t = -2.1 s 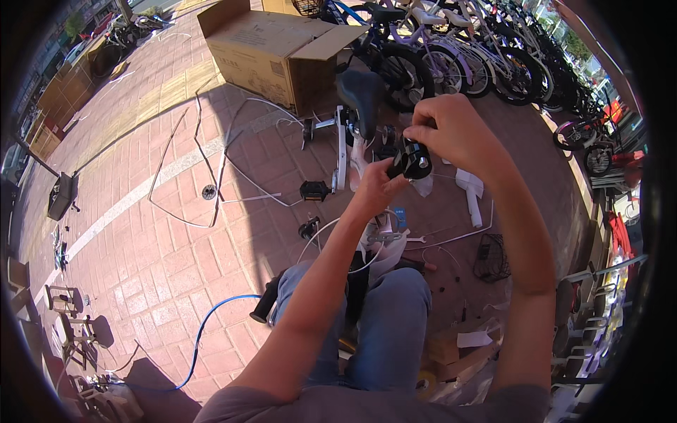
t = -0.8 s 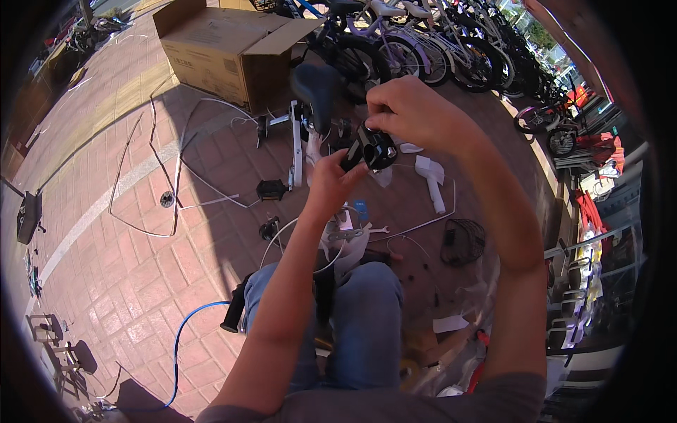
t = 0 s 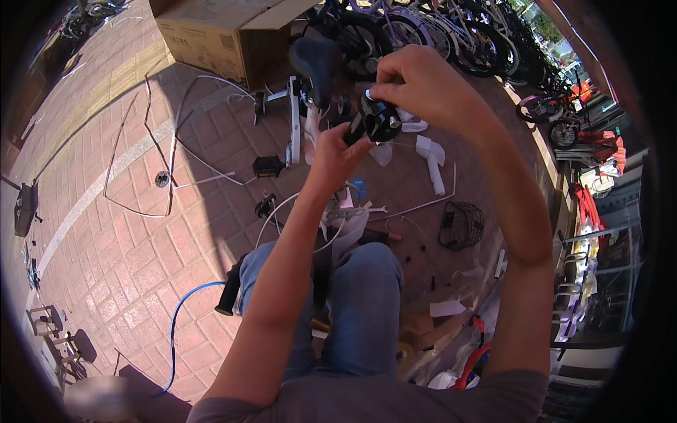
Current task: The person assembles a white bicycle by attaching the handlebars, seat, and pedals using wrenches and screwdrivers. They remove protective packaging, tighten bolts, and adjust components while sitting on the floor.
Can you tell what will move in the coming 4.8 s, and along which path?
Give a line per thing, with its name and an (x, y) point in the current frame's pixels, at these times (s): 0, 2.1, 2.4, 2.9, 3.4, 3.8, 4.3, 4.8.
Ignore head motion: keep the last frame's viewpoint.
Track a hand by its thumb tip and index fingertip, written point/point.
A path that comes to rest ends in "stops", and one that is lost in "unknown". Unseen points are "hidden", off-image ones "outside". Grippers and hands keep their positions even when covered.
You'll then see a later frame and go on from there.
black handlebar stem: (374, 119) (355, 117) (346, 121) (343, 121) (345, 133) (348, 128) (345, 140) (346, 141)
left hand: (375, 140)/(364, 140) (337, 137)/(336, 167) (342, 164)/(336, 169) (341, 156)/(341, 157) (358, 164)/(353, 151) (359, 153)/(355, 131) (357, 165)/(360, 158) (358, 165)/(361, 159)
right hand: (374, 92)/(390, 86) (353, 128)/(357, 60) (343, 130)/(344, 70) (342, 136)/(344, 76) (332, 128)/(331, 118) (321, 128)/(334, 105) (353, 120)/(341, 115) (358, 119)/(347, 111)

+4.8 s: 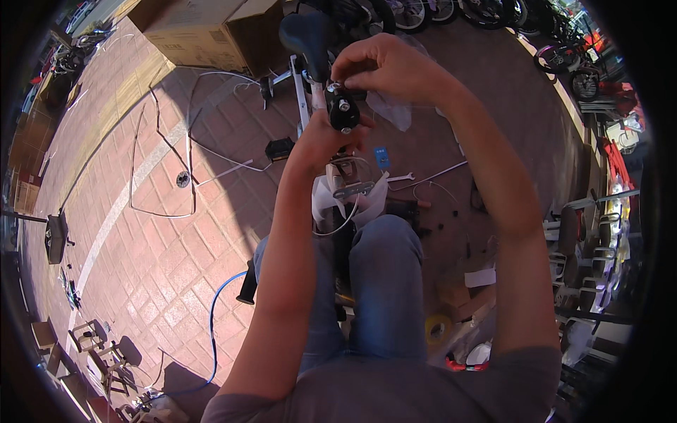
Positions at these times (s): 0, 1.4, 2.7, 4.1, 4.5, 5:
small open cardboard box: (465, 294) (465, 294) (480, 273) (494, 282) stops
small metal hex key: hidden hidden hidden (431, 291) (423, 297) (389, 292)
left hand: (364, 134)/(367, 127) (264, 132)/(248, 111) (246, 210)/(237, 193) (326, 286)/(325, 280) (334, 303)/(334, 297) (330, 297)/(330, 290)
right hand: (352, 85)/(339, 78) (402, 310)/(400, 313) (454, 302)/(466, 298) (435, 286)/(438, 277) (419, 292)/(420, 283) (390, 299)/(390, 289)

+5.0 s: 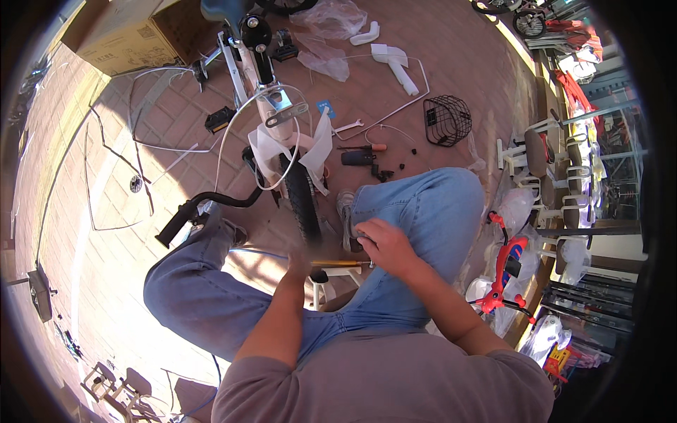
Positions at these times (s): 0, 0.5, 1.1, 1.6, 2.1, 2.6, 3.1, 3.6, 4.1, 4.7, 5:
white children's bicycle: (275, 116) (275, 116) (275, 116) (275, 116) (275, 116) (275, 116) (275, 116) (275, 116) (280, 118) (264, 129) (269, 121)
yellow tire inflator with blue hose: (333, 263) (333, 263) (330, 261) (343, 258) (389, 190) (413, 179) (423, 180) (402, 198) (397, 203) (404, 191) (396, 197)
small metal hex key: (361, 235) (375, 232) hidden hidden hidden hidden hidden hidden hidden hidden hidden
left hand: (307, 265)/(306, 259) (303, 268)/(304, 264) (301, 274)/(304, 269) (319, 254)/(315, 251) (354, 230)/(350, 227) (357, 230)/(362, 229) (352, 224)/(361, 245) (307, 255)/(306, 254) (260, 217)/(268, 214) (247, 211)/(260, 208) (255, 194)/(266, 190)
right hand: (364, 242)/(361, 231) (373, 238)/(373, 230) (345, 244)/(344, 235) (349, 246)/(348, 237) (373, 170)/(367, 167) (363, 156)/(356, 154) (378, 144)/(362, 138) (345, 162)/(338, 169) (332, 175)/(326, 183) (337, 177)/(334, 183) (321, 182)/(319, 187)

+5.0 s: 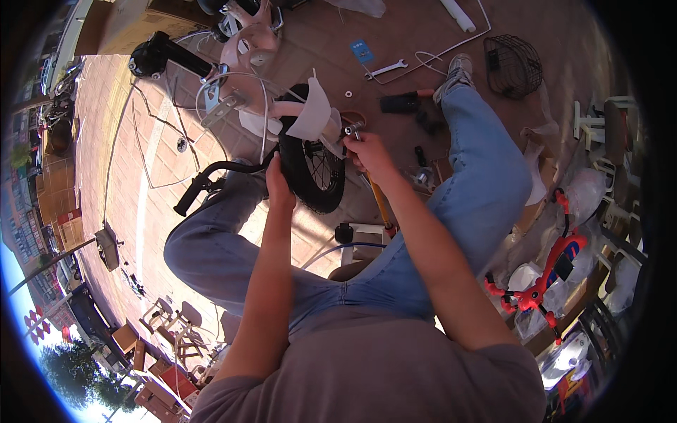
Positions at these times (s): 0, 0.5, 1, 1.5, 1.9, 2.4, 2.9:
white children's bicycle: (254, 93) (256, 92) (241, 105) (249, 94) (252, 89) (247, 101) (245, 109)
yellow tire inflator with blue hose: (376, 190) (369, 189) (378, 195) (380, 190) (379, 190) (368, 200) (344, 179)
left hand: (276, 154)/(290, 148) (267, 132)/(295, 137) (258, 167)/(272, 161) (265, 122)/(286, 126) (275, 173)/(296, 165) (295, 185)/(305, 186) (294, 183)/(299, 180)
right hand: (344, 140)/(343, 145) (334, 141)/(334, 147) (345, 139)/(344, 146) (348, 137)/(347, 145) (345, 134)/(345, 143) (331, 159)/(337, 169) (326, 173)/(328, 175)

